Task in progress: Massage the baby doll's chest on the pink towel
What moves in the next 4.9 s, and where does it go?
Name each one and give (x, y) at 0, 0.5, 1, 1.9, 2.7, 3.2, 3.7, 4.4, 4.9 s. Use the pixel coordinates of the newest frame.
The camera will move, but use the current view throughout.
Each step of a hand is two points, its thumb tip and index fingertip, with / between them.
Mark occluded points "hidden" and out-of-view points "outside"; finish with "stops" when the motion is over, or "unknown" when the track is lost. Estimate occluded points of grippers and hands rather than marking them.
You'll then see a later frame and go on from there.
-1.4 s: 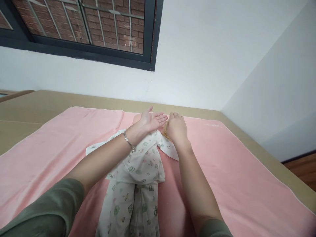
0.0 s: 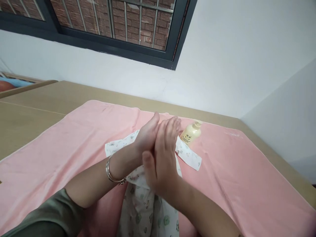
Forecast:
baby doll in white patterned pajamas: (143, 176) (143, 176) (143, 176) (155, 168) stops

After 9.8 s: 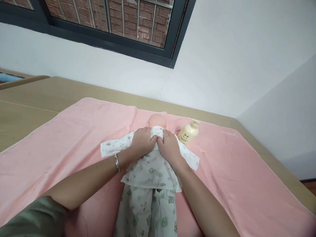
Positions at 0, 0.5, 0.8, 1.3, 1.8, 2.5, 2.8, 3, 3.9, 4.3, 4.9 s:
left hand: (154, 134)/(151, 134) (156, 137)/(153, 132) (154, 134)/(151, 134) (153, 134)/(151, 135) (153, 137)/(153, 135) (152, 136)/(151, 135) (153, 136)/(152, 134) (154, 136)/(153, 133) (154, 135)/(151, 134) (155, 138)/(152, 134) (157, 143)/(155, 133)
right hand: (160, 135)/(159, 134) (161, 133)/(162, 132) (160, 138)/(163, 132) (160, 140)/(163, 132) (160, 139)/(163, 132) (158, 142)/(161, 133) (160, 138)/(161, 132) (160, 135)/(163, 130) (160, 137)/(161, 133) (161, 135)/(163, 133) (162, 133)/(162, 133)

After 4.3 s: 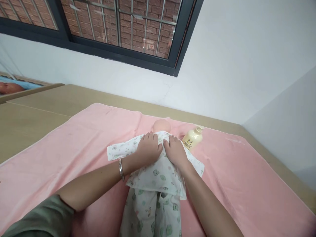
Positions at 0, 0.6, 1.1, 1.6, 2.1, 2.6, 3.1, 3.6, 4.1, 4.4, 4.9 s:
right hand: (166, 140)/(167, 138) (166, 139)/(166, 139) (164, 144)/(164, 140) (164, 141)/(165, 139) (163, 143)/(166, 138) (166, 140)/(165, 136) (166, 141)/(164, 140) (165, 145)/(163, 146) (165, 141)/(164, 140) (164, 141)/(164, 138) (162, 145)/(165, 138)

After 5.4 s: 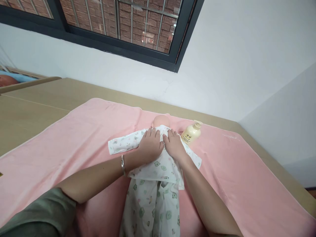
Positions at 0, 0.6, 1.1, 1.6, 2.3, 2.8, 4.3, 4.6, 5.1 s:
left hand: (161, 140)/(159, 132) (161, 141)/(158, 133) (159, 135)/(156, 132) (159, 135)/(156, 134) (159, 135)/(156, 133) (159, 136)/(157, 133) (159, 136)/(156, 132) (159, 138)/(158, 132) (159, 142)/(159, 140)

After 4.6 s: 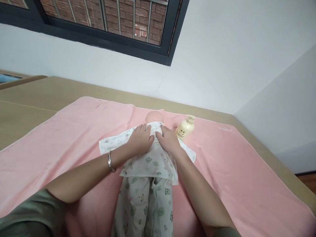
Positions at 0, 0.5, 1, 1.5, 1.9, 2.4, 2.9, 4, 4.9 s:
left hand: (151, 134)/(151, 128) (152, 139)/(152, 137) (152, 138)/(153, 131) (150, 132)/(149, 130) (151, 133)/(149, 130) (153, 138)/(152, 129) (150, 134)/(150, 134) (148, 131)/(148, 132) (151, 133)/(150, 128)

